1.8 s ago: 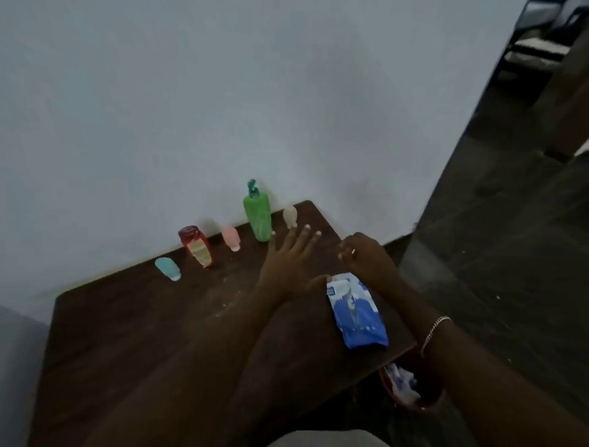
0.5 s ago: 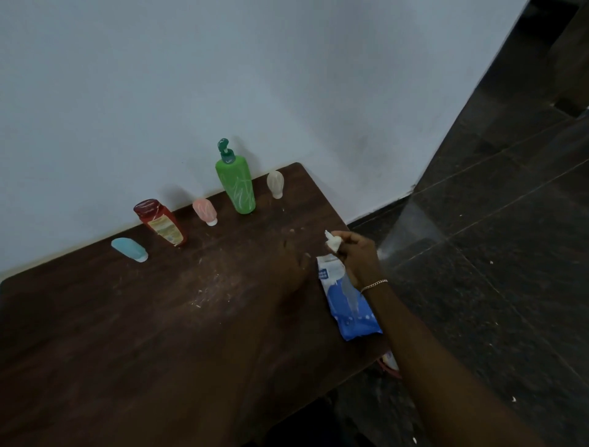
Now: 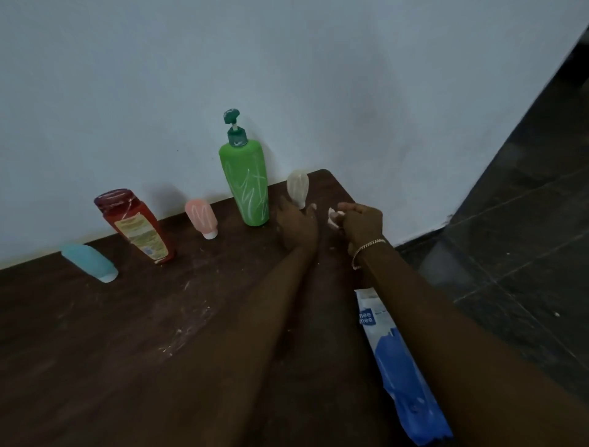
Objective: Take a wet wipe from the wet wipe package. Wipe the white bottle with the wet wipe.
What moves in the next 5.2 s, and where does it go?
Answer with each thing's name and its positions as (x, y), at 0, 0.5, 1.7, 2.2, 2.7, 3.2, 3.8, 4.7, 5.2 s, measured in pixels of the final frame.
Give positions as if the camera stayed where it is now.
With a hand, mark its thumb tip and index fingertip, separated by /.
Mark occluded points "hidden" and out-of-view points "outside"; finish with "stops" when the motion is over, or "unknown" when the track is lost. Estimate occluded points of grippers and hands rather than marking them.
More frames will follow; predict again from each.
white wet wipe: (333, 218) (322, 208) (200, 321) (202, 334) (199, 336) (188, 348) (185, 354) (210, 330) (198, 339)
small white squeeze bottle: (297, 187) (299, 187) (170, 362) (164, 368) (163, 366) (163, 368) (162, 373) (172, 367) (172, 365)
left hand: (312, 204)/(283, 200) (306, 202)/(287, 197) (172, 361)/(165, 350) (170, 370)/(158, 359) (169, 368)/(160, 356) (169, 369)/(163, 357) (169, 375)/(164, 358) (172, 374)/(162, 357) (174, 371)/(162, 353)
right hand: (333, 213)/(335, 208) (329, 201)/(333, 197) (200, 320)/(196, 314) (197, 335)/(195, 322) (197, 338)/(197, 321) (190, 350)/(192, 338) (191, 352)/(186, 343) (207, 330)/(206, 317) (196, 339)/(197, 326)

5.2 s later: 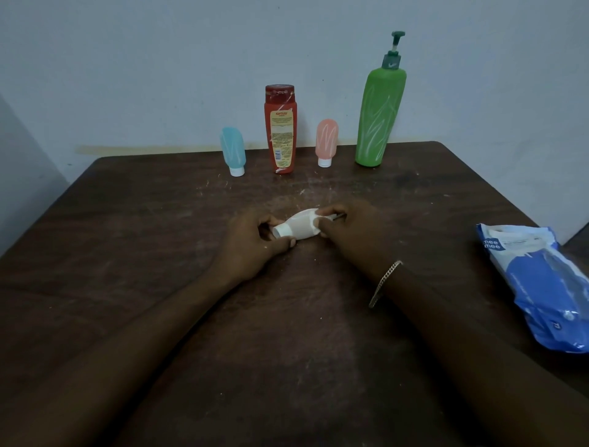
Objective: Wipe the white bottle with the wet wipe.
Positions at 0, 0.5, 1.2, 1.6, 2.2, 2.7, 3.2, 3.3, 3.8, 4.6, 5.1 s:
white wet wipe: (318, 221) (326, 216) (297, 225) (303, 225) (304, 223) (300, 225) (299, 223) (297, 225) (332, 217) (325, 211) (326, 218)
small white squeeze bottle: (300, 225) (302, 224) (289, 230) (293, 227) (294, 229) (287, 233) (286, 234) (284, 233) (305, 225) (301, 221) (298, 225)
left hand: (293, 240)/(284, 225) (295, 241)/(285, 225) (295, 243)/(284, 225) (294, 243)/(284, 227) (295, 244)/(285, 226) (294, 246)/(284, 224) (295, 245)/(288, 224) (295, 244)/(288, 223) (295, 246)/(288, 224) (293, 241)/(280, 221) (281, 238)/(279, 222)
right hand: (319, 218)/(319, 211) (328, 211)/(327, 204) (301, 224)/(298, 214) (307, 224)/(304, 215) (308, 220)/(304, 211) (295, 222)/(291, 209) (293, 219)/(290, 211) (290, 221)/(288, 211) (339, 214)/(330, 216) (327, 205)/(326, 200) (323, 211)/(323, 209)

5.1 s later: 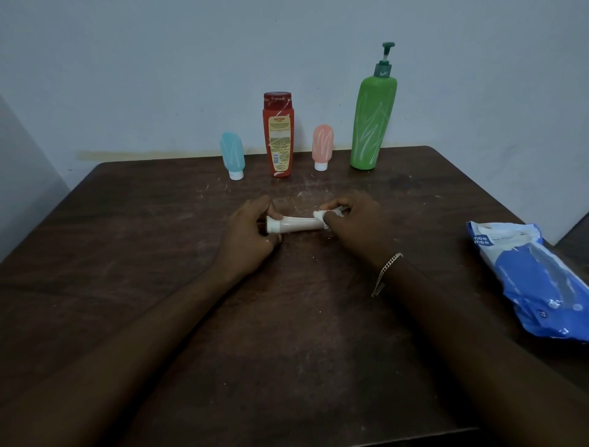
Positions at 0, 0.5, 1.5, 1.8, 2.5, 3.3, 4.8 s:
white wet wipe: (323, 217) (325, 217) (300, 227) (325, 221) (299, 226) (322, 212) (308, 221)
small white squeeze bottle: (296, 224) (301, 224) (289, 227) (302, 224) (285, 231) (302, 224) (291, 229)
left hand: (280, 237)/(279, 221) (292, 237)/(284, 219) (295, 239)/(287, 229) (295, 241)/(284, 223) (293, 244)/(286, 222) (301, 244)/(290, 220) (288, 242)/(282, 229)
right hand: (320, 210)/(320, 209) (327, 212)/(323, 206) (302, 226)/(298, 219) (324, 214)/(321, 208) (292, 221)/(289, 212) (322, 205)/(319, 201) (308, 226)/(304, 215)

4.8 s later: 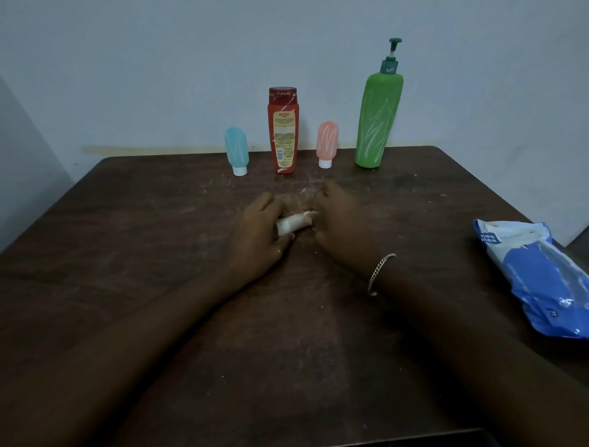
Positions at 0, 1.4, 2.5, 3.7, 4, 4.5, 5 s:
white wet wipe: (311, 216) (285, 221) (310, 198) (310, 210) (295, 202) (294, 207) (299, 199)
small white squeeze bottle: (294, 223) (296, 181) (268, 203) (281, 204) (267, 205) (269, 204) (263, 217)
left hand: (290, 237)/(284, 223) (289, 202)/(281, 195) (285, 209)/(275, 203) (300, 218)/(291, 201) (289, 217)/(280, 208) (287, 213)/(285, 210) (276, 238)/(276, 220)
right hand: (311, 221)/(307, 210) (287, 213)/(284, 211) (312, 201)/(310, 181) (314, 215)/(300, 207) (304, 203)/(300, 200) (299, 206)/(299, 202) (310, 202)/(307, 188)

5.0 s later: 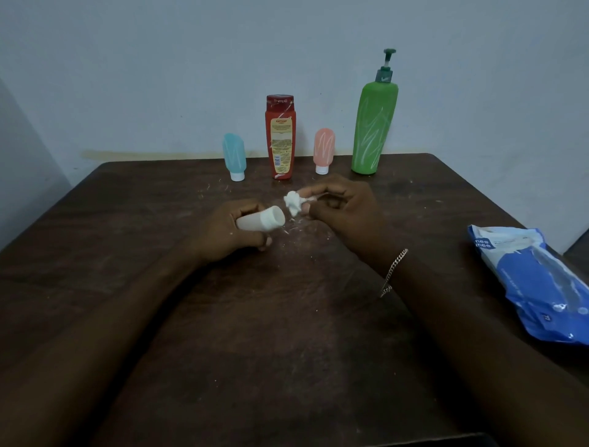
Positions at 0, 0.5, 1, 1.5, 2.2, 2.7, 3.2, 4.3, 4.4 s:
white wet wipe: (294, 203) (283, 212) (287, 228) (296, 205) (288, 225) (291, 215) (391, 180) (430, 191) (431, 192)
small white squeeze bottle: (259, 220) (265, 227) (264, 225) (265, 224) (264, 226) (263, 215) (313, 184) (423, 152) (425, 152)
left hand: (272, 241)/(272, 223) (273, 249)/(278, 232) (272, 248)/(274, 235) (274, 246)/(274, 231) (274, 247)/(276, 230) (281, 231)/(276, 222) (310, 194)/(307, 180) (421, 142)/(427, 134) (422, 142)/(428, 134)
right hand: (306, 205)/(303, 192) (293, 216)/(289, 208) (296, 222)/(291, 216) (298, 208)/(296, 195) (291, 219)/(285, 210) (297, 213)/(294, 203) (392, 182)/(390, 174) (423, 192)/(427, 183) (423, 192)/(428, 182)

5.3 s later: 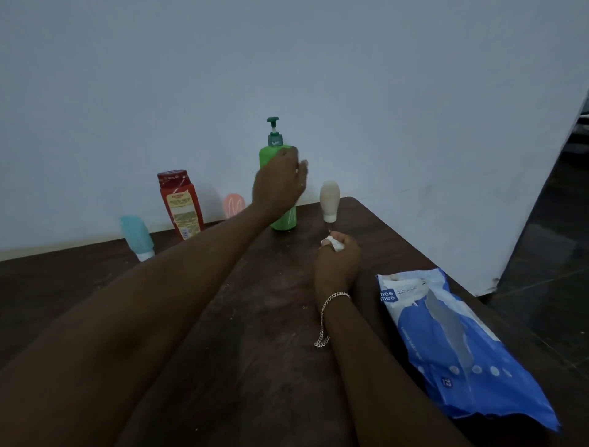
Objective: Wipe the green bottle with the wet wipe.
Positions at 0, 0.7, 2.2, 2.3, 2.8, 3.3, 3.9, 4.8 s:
white wet wipe: (334, 243) (330, 243) (263, 262) (261, 261) (238, 269) (243, 265) (235, 273) (203, 283)
green pump bottle: (271, 162) (277, 184) (181, 275) (181, 277) (175, 278) (177, 278) (181, 279) (172, 283)
left hand: (301, 159)/(293, 164) (265, 151)/(274, 138) (122, 292)/(121, 276) (121, 295)/(119, 279) (119, 296)/(116, 292) (116, 298)/(117, 292) stops
right hand: (328, 244)/(331, 234) (325, 246)/(327, 235) (258, 262)/(260, 257) (256, 259)/(260, 252) (243, 265)/(243, 258) (249, 263)/(247, 253) (237, 270)/(237, 260) (203, 282)/(205, 272)

